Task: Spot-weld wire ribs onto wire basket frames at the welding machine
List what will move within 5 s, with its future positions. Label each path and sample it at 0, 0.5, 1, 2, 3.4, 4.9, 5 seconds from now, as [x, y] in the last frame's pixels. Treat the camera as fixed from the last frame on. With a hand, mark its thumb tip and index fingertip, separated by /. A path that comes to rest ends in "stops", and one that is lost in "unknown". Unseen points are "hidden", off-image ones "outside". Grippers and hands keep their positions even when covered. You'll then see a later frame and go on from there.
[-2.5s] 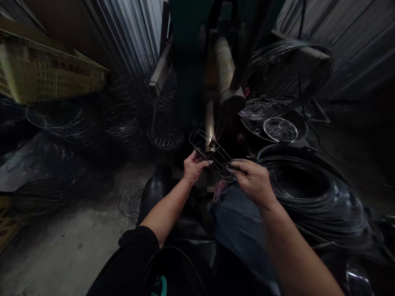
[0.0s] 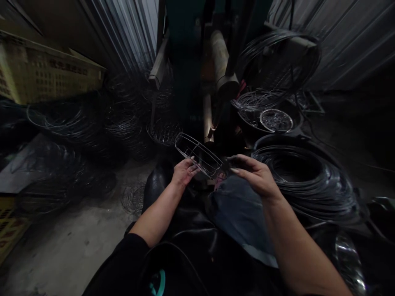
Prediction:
round wire basket frame: [199, 156] [203, 151] [203, 148] [210, 144] stops
left hand: [193, 158]/[192, 158] [198, 154]/[193, 152] [200, 151]/[194, 148] [206, 146]/[204, 147] [204, 145]/[207, 151] [210, 158]/[203, 143] [211, 158]/[204, 144]
right hand: [233, 170]/[232, 159] [226, 159]/[225, 153] [227, 161]/[225, 157] [222, 145]/[218, 146] [230, 148]/[225, 150] [226, 148]/[225, 151] [226, 149]/[225, 151]

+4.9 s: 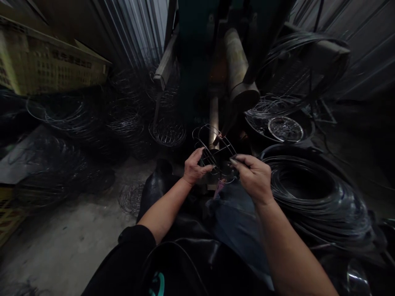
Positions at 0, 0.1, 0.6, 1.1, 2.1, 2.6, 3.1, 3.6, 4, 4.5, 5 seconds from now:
left hand: [214, 167]/[208, 151] [214, 167]/[208, 151] [217, 163]/[208, 147] [219, 166]/[209, 149] [216, 156]/[211, 148] [220, 159]/[213, 152] [221, 159]/[214, 153] [221, 160]/[214, 153] [213, 155]/[207, 150] stops
right hand: [233, 160]/[231, 162] [233, 161]/[232, 163] [228, 150]/[227, 153] [245, 177]/[244, 174] [228, 150]/[228, 150] [247, 172]/[243, 170] [247, 170]/[242, 169] [249, 170]/[243, 169] [239, 160]/[233, 161] [237, 161]/[234, 160] [242, 166]/[239, 166]

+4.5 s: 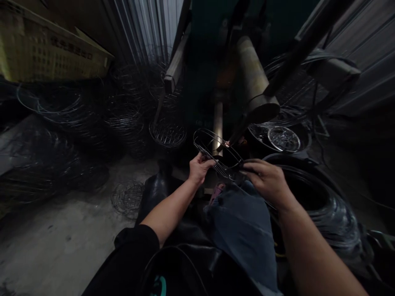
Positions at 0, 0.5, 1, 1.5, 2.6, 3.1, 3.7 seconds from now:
round wire basket frame: [219, 155] [221, 154] [221, 158] [220, 157] [220, 157] [221, 160] [223, 171]
left hand: [216, 161]/[209, 154] [219, 162]/[211, 151] [218, 161]/[214, 158] [215, 158]/[212, 160] [207, 155]/[213, 162] [208, 156]/[215, 165] [217, 173]/[213, 178]
right hand: [242, 169]/[238, 168] [246, 175]/[242, 174] [243, 168]/[238, 167] [234, 153]/[230, 152] [236, 152]/[237, 147] [240, 162]/[240, 156] [219, 205]/[216, 188]

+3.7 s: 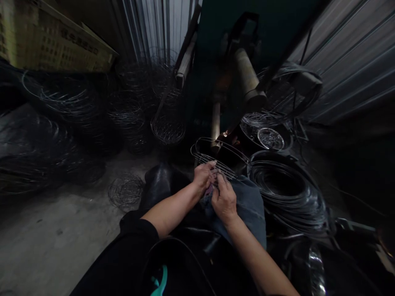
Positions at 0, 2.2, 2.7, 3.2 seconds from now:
round wire basket frame: [220, 160] hidden hidden [266, 155]
round wire basket frame: [125, 191] [124, 188] [122, 176] [120, 154]
left hand: [215, 160]/[212, 165] [141, 197]/[135, 195] unknown

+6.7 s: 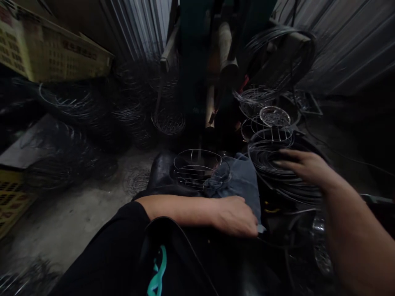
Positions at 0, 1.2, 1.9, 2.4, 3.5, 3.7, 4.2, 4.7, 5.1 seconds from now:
round wire basket frame: [200, 170] [205, 136] [210, 125] [210, 123] [209, 125] [209, 126] [217, 129] [212, 127] [215, 131]
left hand: [248, 234]/[244, 234] [188, 142]/[196, 130] [195, 131]/[201, 126] [196, 127]/[201, 122] [205, 143]/[205, 132] [212, 145]/[206, 127] [213, 143]/[208, 129] [208, 138]/[206, 129] [210, 145]/[208, 129]

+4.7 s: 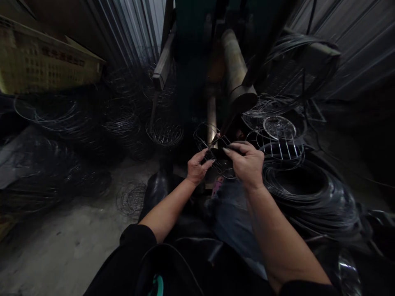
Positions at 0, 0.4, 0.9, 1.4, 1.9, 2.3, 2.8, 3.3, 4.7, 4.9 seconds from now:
left hand: [212, 161]/[209, 150] [214, 168]/[212, 151] [214, 163]/[204, 147] [216, 161]/[206, 146] [215, 159]/[207, 147] [215, 156]/[209, 147] [209, 153]/[207, 152] [207, 149]/[205, 152] unknown
right hand: [226, 147]/[226, 148] [236, 173]/[241, 169] [232, 158]/[229, 160] [230, 151]/[229, 150] [235, 161]/[231, 161] [231, 151]/[227, 150] [234, 167]/[231, 166] [226, 148]/[223, 148] [239, 168]/[237, 163] [234, 175]/[233, 171]

